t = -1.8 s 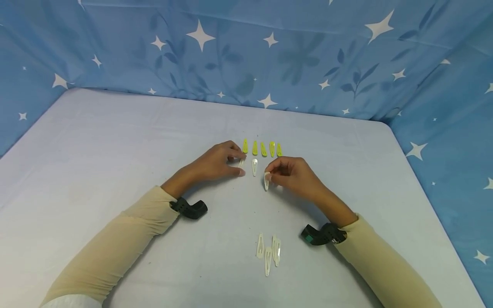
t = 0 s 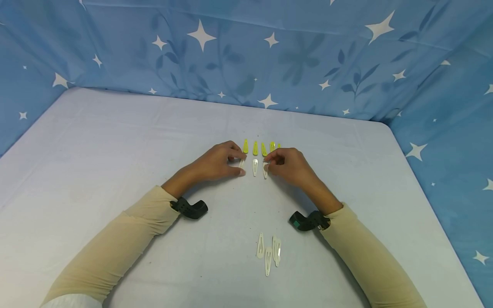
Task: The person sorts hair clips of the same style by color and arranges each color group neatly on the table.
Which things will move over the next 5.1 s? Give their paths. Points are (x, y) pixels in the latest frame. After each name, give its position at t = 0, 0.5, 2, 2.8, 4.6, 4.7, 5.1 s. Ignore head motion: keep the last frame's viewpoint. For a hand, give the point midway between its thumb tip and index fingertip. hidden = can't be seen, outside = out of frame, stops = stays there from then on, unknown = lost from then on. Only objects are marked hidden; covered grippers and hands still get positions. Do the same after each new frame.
white snap hair clip: (278, 252) (278, 252) (278, 252) (278, 252) (280, 242) (281, 239) (281, 236)
right hand: (270, 165) (269, 161) (273, 198) (277, 238) (283, 234) (284, 232) (284, 228)

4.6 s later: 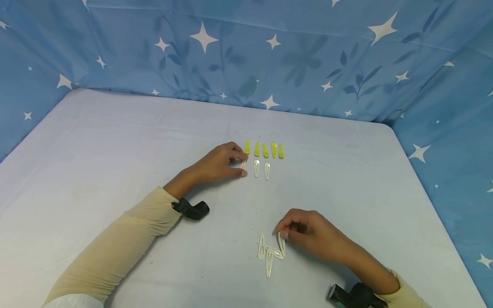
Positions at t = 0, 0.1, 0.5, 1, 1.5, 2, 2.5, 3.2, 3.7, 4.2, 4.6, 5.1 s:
white snap hair clip: (281, 243) (283, 241) (283, 237) (284, 223) (286, 208) (284, 199) (279, 189) (276, 173) stops
right hand: (284, 235) (285, 233) (286, 229) (287, 216) (288, 201) (286, 192) (283, 183) (280, 168) (280, 165) (280, 163) (281, 162) (281, 172)

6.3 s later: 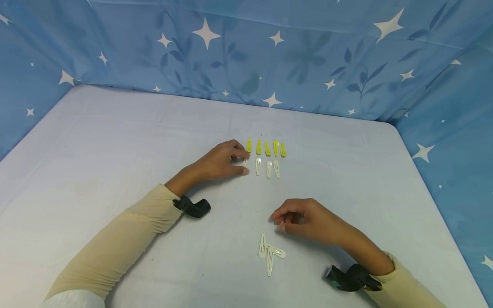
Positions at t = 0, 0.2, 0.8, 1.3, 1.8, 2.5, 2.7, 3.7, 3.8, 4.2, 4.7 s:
white snap hair clip: (277, 252) (277, 252) (273, 249) (271, 246) (271, 242) (274, 236) (276, 232) (290, 192) (291, 188) (292, 176) (287, 171)
right hand: (280, 225) (278, 235) (273, 249) (272, 248) (271, 244) (274, 235) (275, 229) (291, 190) (292, 185) (295, 173) (291, 167)

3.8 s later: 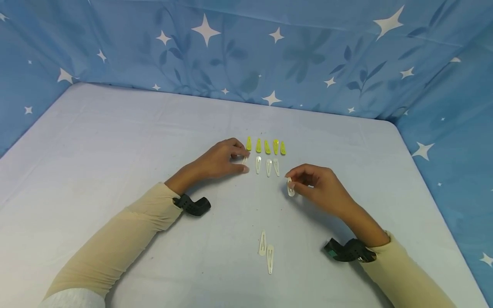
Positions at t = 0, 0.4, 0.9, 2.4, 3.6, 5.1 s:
white snap hair clip: (290, 187) (292, 174) (287, 169) stops
right hand: (292, 183) (295, 171) (291, 165) (289, 164) (287, 163) (272, 230)

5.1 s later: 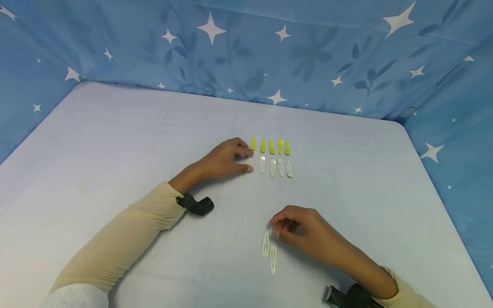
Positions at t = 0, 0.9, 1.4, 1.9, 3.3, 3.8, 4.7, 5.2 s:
white snap hair clip: (273, 260) (273, 260) (273, 258) (275, 253) (285, 241) (289, 227) (298, 195) (300, 180)
right hand: (276, 231) (273, 254) (272, 252) (275, 250) (281, 236) (289, 221) (300, 189) (303, 175)

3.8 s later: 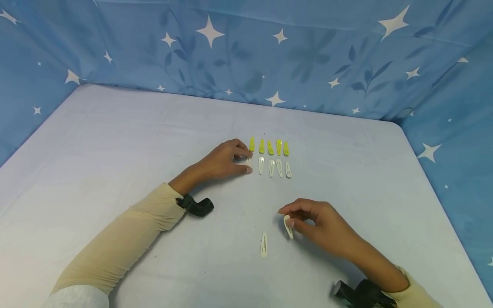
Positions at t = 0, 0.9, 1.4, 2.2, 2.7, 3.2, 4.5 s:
white snap hair clip: (288, 227) (296, 195) (299, 180) (298, 170) stops
right hand: (288, 220) (299, 189) (302, 176) (302, 165) (300, 164) (301, 164) (298, 170)

